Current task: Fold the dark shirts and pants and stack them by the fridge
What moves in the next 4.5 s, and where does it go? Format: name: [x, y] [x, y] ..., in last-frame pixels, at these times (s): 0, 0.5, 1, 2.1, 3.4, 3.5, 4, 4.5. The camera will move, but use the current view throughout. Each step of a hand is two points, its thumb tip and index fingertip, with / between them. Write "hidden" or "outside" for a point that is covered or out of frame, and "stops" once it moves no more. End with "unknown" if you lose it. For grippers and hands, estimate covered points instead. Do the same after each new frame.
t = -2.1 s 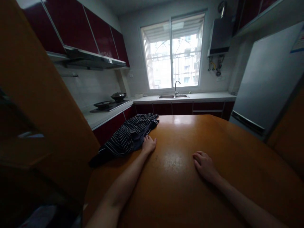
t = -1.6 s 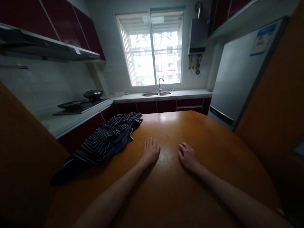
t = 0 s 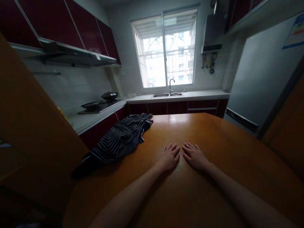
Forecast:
black shirt with white stripes: [119, 136] [119, 136] [122, 132] [155, 138] [174, 135] [175, 135] [177, 136] [179, 139]
left hand: [180, 155]/[180, 148] [150, 136]/[147, 130] [120, 138]/[118, 132] [182, 159]/[187, 156] [175, 153]/[175, 147] [177, 153]/[177, 151] [178, 153]/[180, 155] [173, 148]/[175, 149]
right hand: [183, 155]/[182, 147] [184, 154]/[182, 147] [185, 154]/[182, 147] [185, 147]/[181, 142] [197, 141]/[194, 137] [190, 147]/[186, 143] [185, 157]/[182, 149] [185, 153]/[187, 156]

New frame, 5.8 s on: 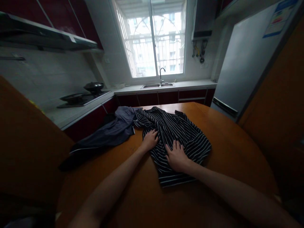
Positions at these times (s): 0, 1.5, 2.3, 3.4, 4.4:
black shirt with white stripes: [175, 141] [165, 157] [169, 159] [165, 129] [190, 149]
left hand: [157, 137]/[158, 132] [153, 131]/[151, 124] [179, 153]/[184, 152] [142, 127]/[142, 126] [171, 137]/[168, 146]
right hand: [166, 156]/[167, 145] [167, 140]/[165, 142] [186, 131]/[183, 129] [191, 127]/[187, 124] [212, 124]/[213, 123]

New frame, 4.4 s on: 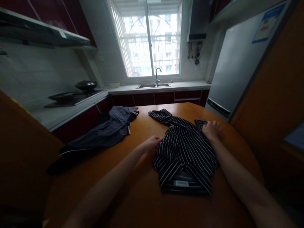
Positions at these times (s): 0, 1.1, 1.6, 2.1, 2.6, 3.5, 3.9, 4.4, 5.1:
black shirt with white stripes: [185, 149] [185, 154] [190, 153] [188, 152] [190, 152] [191, 153] [187, 152] [184, 151] [182, 149]
left hand: [167, 137]/[164, 146] [161, 164]/[165, 161] [172, 151]/[174, 148] [162, 140]/[164, 141] [164, 141]/[166, 142] [167, 156]/[168, 154] [142, 136]/[141, 136] [151, 136]/[150, 134] [148, 131]/[149, 128]
right hand: [206, 124]/[207, 123] [172, 114]/[172, 114] [197, 117]/[198, 117] [213, 132]/[213, 131] [238, 129]/[240, 129] [194, 141]/[193, 142] [196, 142]/[196, 143] [195, 141]/[195, 142] [194, 141]/[195, 143]

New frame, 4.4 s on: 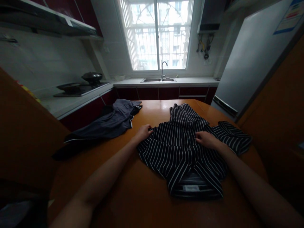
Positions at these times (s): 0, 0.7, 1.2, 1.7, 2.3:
black shirt with white stripes: [185, 148] [183, 146] [183, 147] [179, 155] [178, 158]
left hand: [153, 131]/[151, 128] [150, 125]/[151, 122] [153, 135]/[152, 129] [134, 141]/[135, 134] [156, 137]/[155, 138]
right hand: [197, 139]/[197, 140] [197, 139]/[197, 141] [199, 141]/[196, 139] [198, 159]/[195, 161] [202, 133]/[200, 131]

